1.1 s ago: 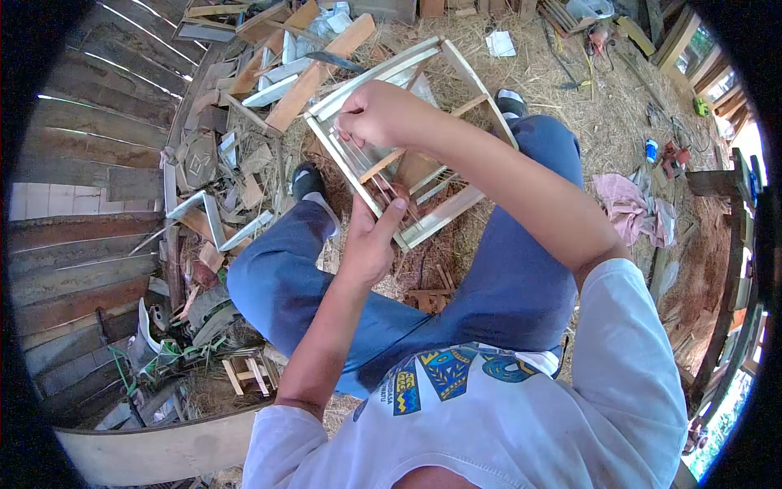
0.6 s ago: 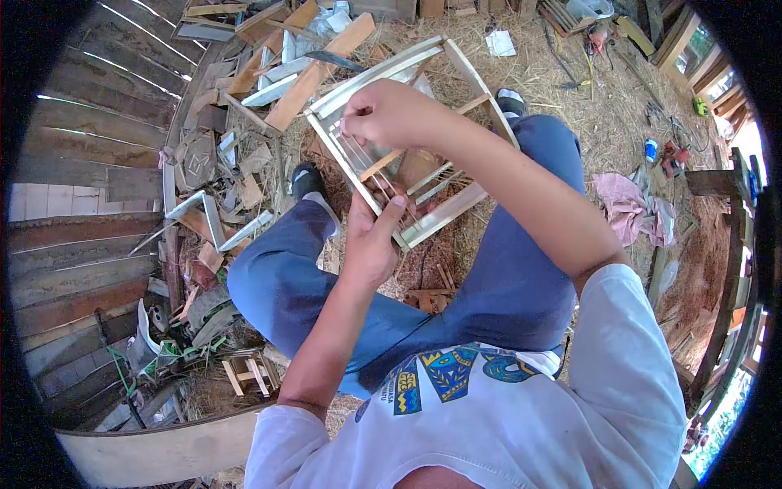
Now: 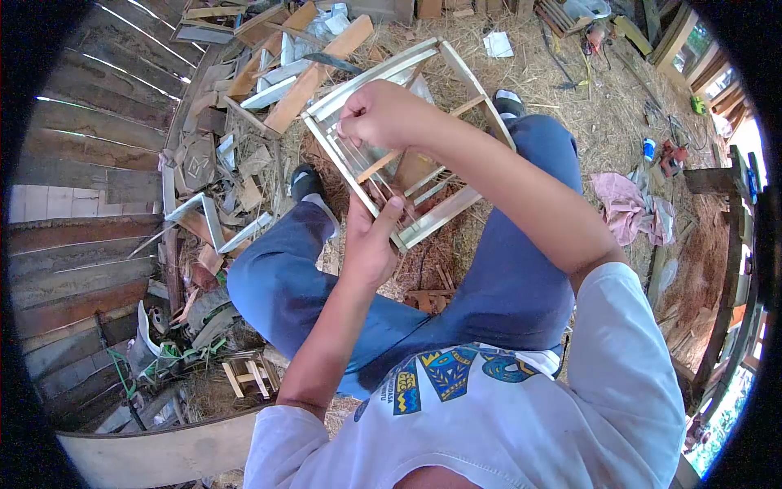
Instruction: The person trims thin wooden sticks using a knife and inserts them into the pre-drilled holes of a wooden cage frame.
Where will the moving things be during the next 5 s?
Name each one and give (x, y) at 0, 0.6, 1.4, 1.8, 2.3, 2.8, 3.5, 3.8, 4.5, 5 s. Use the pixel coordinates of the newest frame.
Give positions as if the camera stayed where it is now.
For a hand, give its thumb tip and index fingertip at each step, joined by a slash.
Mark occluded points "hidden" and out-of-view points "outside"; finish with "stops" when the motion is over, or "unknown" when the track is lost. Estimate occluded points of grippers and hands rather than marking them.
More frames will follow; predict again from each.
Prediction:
left hand: (399, 200)/(383, 179) (399, 200)/(389, 185) (399, 202)/(384, 183) (396, 203)/(383, 186) (399, 216)/(382, 190) (401, 212)/(379, 186) (398, 212)/(382, 189) (401, 213)/(386, 191) (398, 220)/(378, 186) (399, 222)/(380, 186)
right hand: (343, 129)/(349, 135) (343, 133)/(344, 133) (344, 133)/(343, 133) (340, 133)/(347, 134) (346, 134)/(348, 135) (345, 146)/(351, 142) (343, 141)/(354, 141) (343, 143)/(352, 143) (343, 144)/(352, 140) (346, 151)/(356, 147)

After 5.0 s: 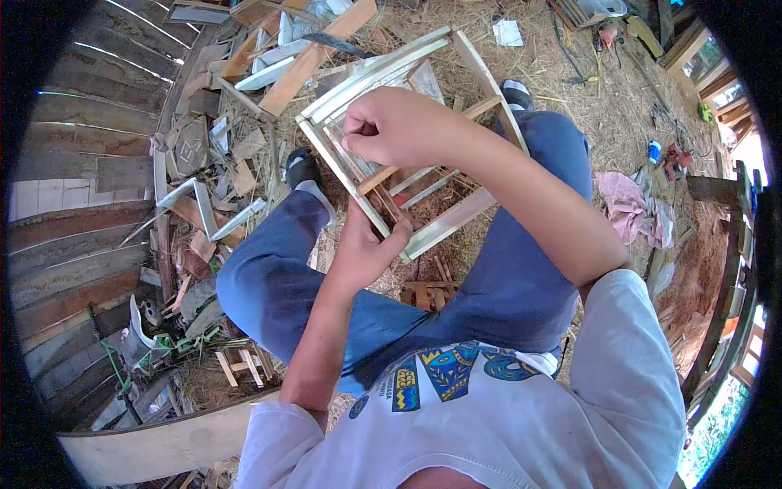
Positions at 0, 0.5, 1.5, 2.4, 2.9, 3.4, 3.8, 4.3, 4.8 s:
wooden cage frame: (413, 141) (414, 142) (414, 143) (414, 141) (412, 140) (410, 141) (413, 120) (368, 86) (426, 48)
thin wooden stick: (370, 180) (372, 181) (371, 185) (369, 176) (367, 174) (360, 166) (355, 148) (300, 135) (335, 85)
left hand: (404, 223)/(384, 183) (405, 223)/(385, 182) (408, 227)/(384, 183) (405, 223)/(386, 186) (393, 213)/(388, 183) (389, 184)/(383, 180) (376, 158)/(377, 156) (255, 104)/(284, 96) (311, 56)/(326, 42)
right hand: (349, 146)/(360, 141) (353, 148)/(362, 142) (353, 153)/(361, 148) (345, 137)/(353, 137) (344, 127)/(348, 123) (424, 35)/(426, 23) (441, 42)/(455, 10) (450, 20)/outside outside

